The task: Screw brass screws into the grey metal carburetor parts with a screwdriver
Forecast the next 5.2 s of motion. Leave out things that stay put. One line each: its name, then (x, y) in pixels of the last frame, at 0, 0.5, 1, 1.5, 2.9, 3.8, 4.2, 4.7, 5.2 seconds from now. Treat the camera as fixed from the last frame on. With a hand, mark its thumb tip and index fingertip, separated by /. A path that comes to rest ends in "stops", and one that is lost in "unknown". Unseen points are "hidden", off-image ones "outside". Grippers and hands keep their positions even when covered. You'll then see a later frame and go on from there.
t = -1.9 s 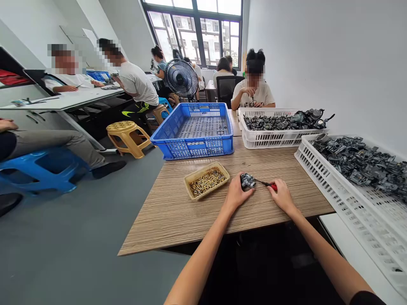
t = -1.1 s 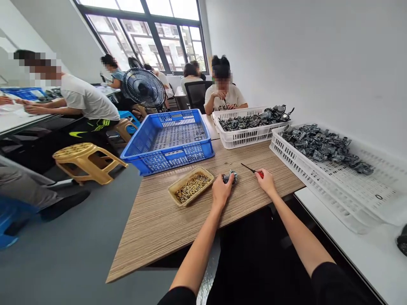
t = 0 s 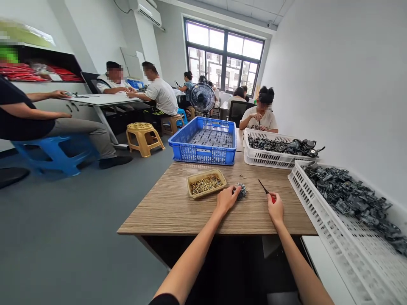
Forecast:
red-handled screwdriver: (267, 192) (260, 184) (260, 186) (260, 188) (260, 188) (267, 202) (266, 202) stops
left hand: (240, 186)/(237, 193) (239, 187)/(237, 192) (241, 187)/(236, 191) (235, 187)/(236, 191) (232, 189)/(236, 185) (240, 192)/(239, 187) stops
right hand: (268, 193)/(268, 195) (259, 186)/(258, 182) (246, 178)/(245, 180) (246, 192)/(247, 194) (258, 196)/(262, 194) (268, 207)/(267, 208) (267, 207)/(265, 208) (266, 207)/(263, 212) (265, 207)/(264, 213)

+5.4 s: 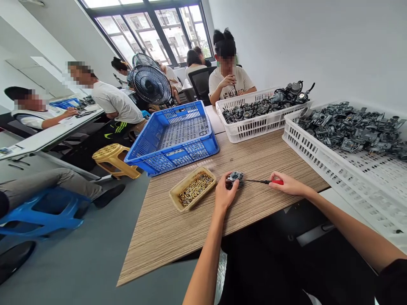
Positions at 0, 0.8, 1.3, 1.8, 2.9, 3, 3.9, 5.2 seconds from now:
red-handled screwdriver: (265, 181) (264, 177) (265, 176) (268, 174) (269, 175) stops
left hand: (237, 180)/(234, 174) (238, 181)/(236, 176) (240, 182)/(235, 176) (240, 182)/(236, 176) (242, 187)/(238, 176) (241, 187)/(238, 176) stops
right hand: (268, 184)/(273, 183) (271, 181)/(273, 179) (271, 177)/(270, 176) (275, 173)/(276, 174) (276, 174)/(274, 174) (276, 173)/(276, 176) (274, 174)/(278, 178) (273, 176)/(277, 179)

